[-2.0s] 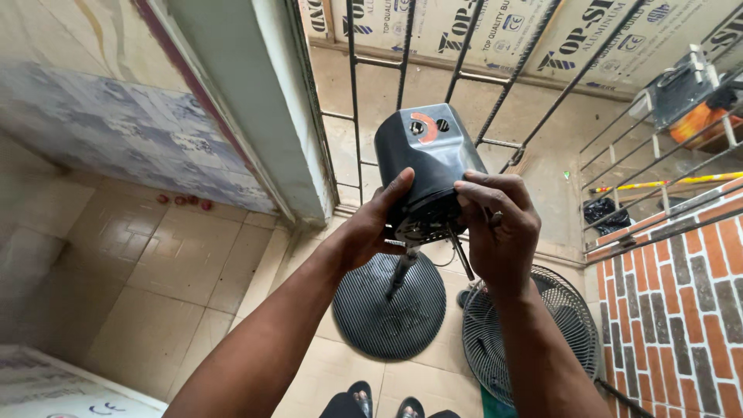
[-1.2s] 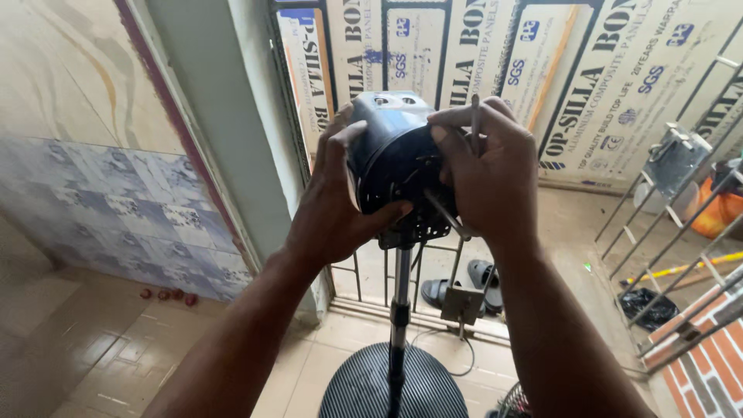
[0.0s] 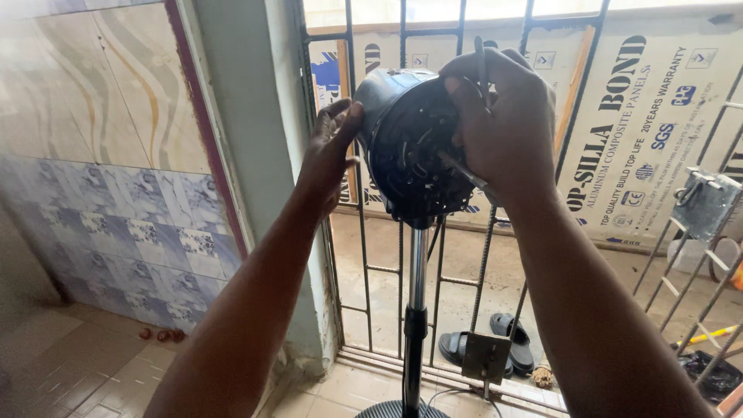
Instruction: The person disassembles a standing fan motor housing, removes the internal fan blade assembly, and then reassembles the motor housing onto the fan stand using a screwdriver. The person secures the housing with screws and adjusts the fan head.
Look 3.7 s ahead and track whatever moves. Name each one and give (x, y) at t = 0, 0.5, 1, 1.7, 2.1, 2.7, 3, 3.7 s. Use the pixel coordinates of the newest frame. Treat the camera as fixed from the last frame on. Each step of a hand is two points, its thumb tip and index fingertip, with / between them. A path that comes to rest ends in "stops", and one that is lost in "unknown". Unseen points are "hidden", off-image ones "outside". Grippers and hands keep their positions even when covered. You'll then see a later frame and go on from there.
black standing fan motor head: (418, 142) (417, 147) (430, 138) (423, 130) (423, 127) (411, 117) (417, 115) (418, 113)
blue-handled screwdriver: (486, 110) (514, 162) (538, 208) (492, 221) (490, 222) (492, 229) (492, 232) (482, 223)
left hand: (354, 109)/(352, 102) (350, 106)/(414, 126) (347, 117)/(390, 115) (375, 130)/(401, 126) (382, 138)/(412, 136) (372, 130)/(400, 122) (378, 129)/(404, 120) (351, 130)/(399, 113)
right hand: (456, 81)/(450, 77) (462, 72)/(453, 76) (546, 139)/(551, 139) (488, 168)/(493, 172) (487, 167)/(491, 170) (497, 173)/(499, 170) (498, 173)/(498, 170) (481, 163)/(488, 162)

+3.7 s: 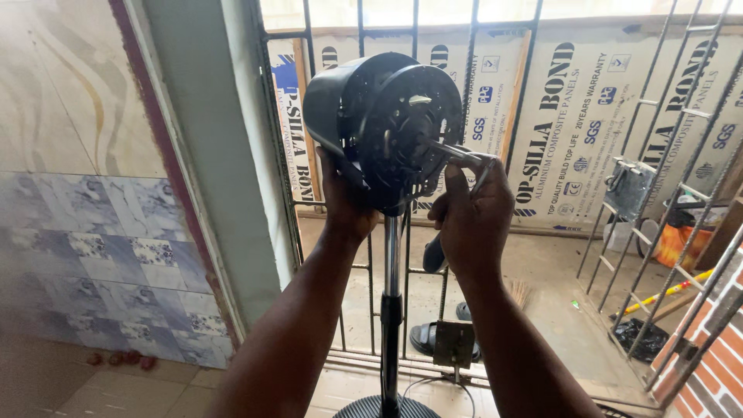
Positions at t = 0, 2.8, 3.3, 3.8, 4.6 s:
black standing fan motor head: (384, 125) hidden (399, 139) (386, 136) (387, 152)
blue-handled screwdriver: (453, 221) outside outside (530, 383) (472, 184)
left hand: (321, 143)/(367, 126) (405, 231)/(441, 221) (371, 206)/(403, 183) (346, 194)/(387, 170) (337, 174)/(361, 159)
right hand: (448, 166)/(453, 165) outside unknown

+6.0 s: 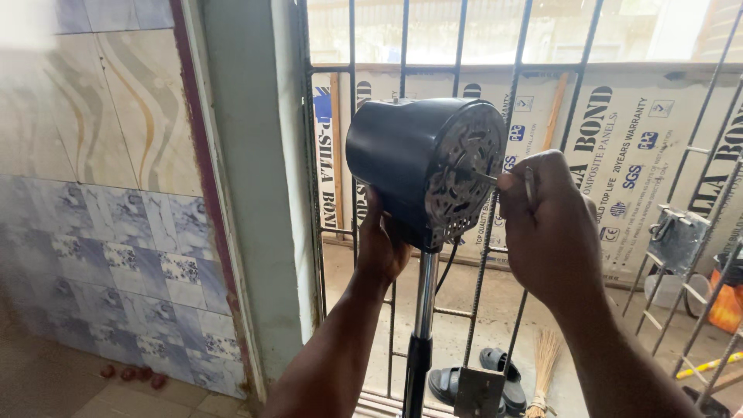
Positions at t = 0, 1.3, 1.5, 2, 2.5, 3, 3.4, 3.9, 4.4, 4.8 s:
blue-handled screwdriver: (532, 203) (531, 202) (540, 206) (541, 209) (544, 225) (547, 226) (544, 226) (538, 209) (522, 209) (509, 209)
left hand: (369, 187)/(402, 170) (374, 193)/(405, 172) (376, 192)/(405, 173) (373, 191)/(404, 171) (374, 196)/(392, 171) (372, 192)/(397, 174) (373, 194)/(399, 175) (399, 212)/(409, 188) (390, 213)/(423, 198) (402, 217)/(431, 200)
right hand: (506, 176)/(519, 183) (508, 173)/(524, 181) (510, 172)/(525, 180) (514, 173)/(524, 184) (518, 175)/(527, 185) (516, 177)/(528, 185) (515, 175)/(526, 186) (510, 182)/(524, 188) (489, 178)/(499, 185) (494, 177)/(509, 186)

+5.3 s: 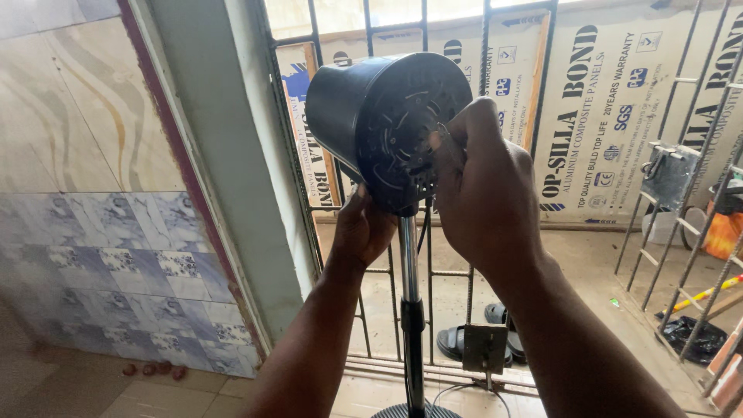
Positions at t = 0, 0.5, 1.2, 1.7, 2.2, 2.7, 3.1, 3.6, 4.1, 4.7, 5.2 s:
blue-handled screwdriver: (456, 157) (460, 155) (490, 213) (455, 282) (471, 263) (471, 257) (472, 253) (475, 255) (472, 256) (468, 256) (479, 250)
small metal screw: hidden hidden hidden (410, 229) (439, 205) (437, 202) (444, 201) (448, 202) (440, 203) (440, 207) (450, 200)
left hand: (362, 181)/(388, 157) (348, 162)/(339, 140) (332, 144)/(370, 125) (326, 148)/(376, 133) (339, 158)/(380, 146) (344, 157)/(379, 147) (346, 158)/(384, 143) (353, 156)/(386, 145) (346, 154)/(382, 152) (358, 154)/(390, 151) (357, 168)/(400, 162)
right hand: (437, 134)/(454, 139) (440, 129)/(457, 137) (449, 169)/(455, 171) (421, 234)/(417, 227) (444, 213)/(446, 210) (447, 208)/(445, 203) (458, 203)/(458, 198) (460, 204)/(458, 200) (455, 205)/(455, 201) (450, 205)/(451, 203) (463, 199)/(462, 196)

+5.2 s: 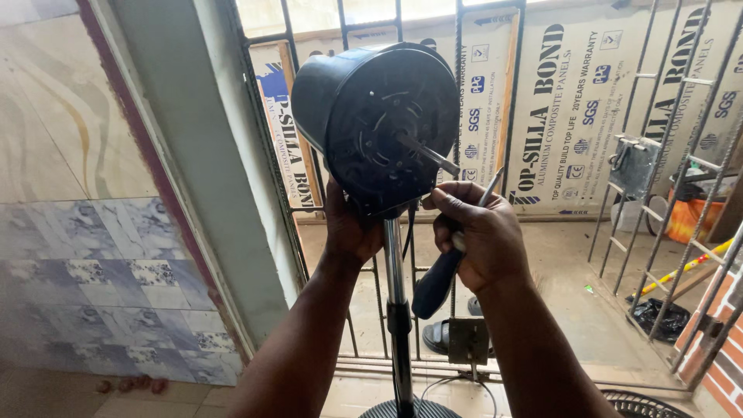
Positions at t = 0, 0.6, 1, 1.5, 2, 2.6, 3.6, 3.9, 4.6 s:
blue-handled screwdriver: (457, 243) (449, 241) (458, 222) (464, 302) (469, 379) (488, 391) (542, 194) (558, 215) (552, 227)
left hand: (336, 167)/(379, 160) (336, 171)/(379, 164) (338, 176)/(383, 160) (341, 176)/(385, 157) (337, 174)/(379, 151) (333, 171)/(373, 148) (339, 145)/(379, 127) unknown
right hand: (440, 193)/(440, 190) (433, 192)/(436, 195) (434, 184)/(442, 194) (436, 180)/(442, 207) (486, 292)/(473, 313) (498, 363)/(502, 344) (562, 218)/(575, 192) (579, 243)/(589, 220) (575, 253)/(587, 229)

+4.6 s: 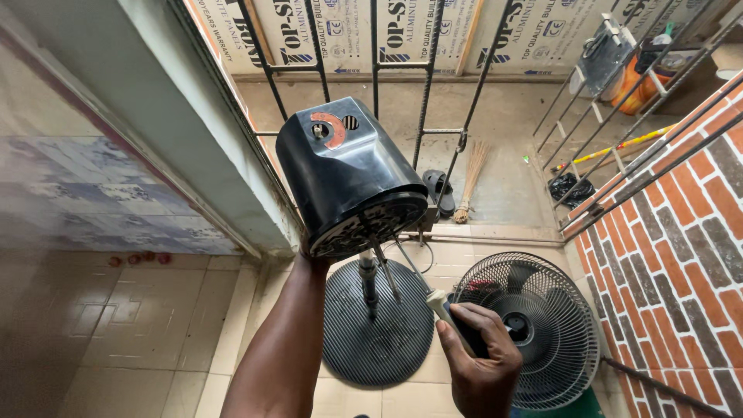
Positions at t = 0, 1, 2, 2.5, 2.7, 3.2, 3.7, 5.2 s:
blue-handled screwdriver: (439, 302) (437, 291) (441, 284) (446, 277) (439, 284) (446, 272) (442, 271) (441, 279)
right hand: (443, 325)/(455, 308) (436, 317)/(449, 299) (442, 306)/(444, 291) (452, 304)/(457, 286) (441, 306)/(447, 289) (460, 291)/(464, 282) (464, 301)/(471, 288) (446, 309)/(457, 300)

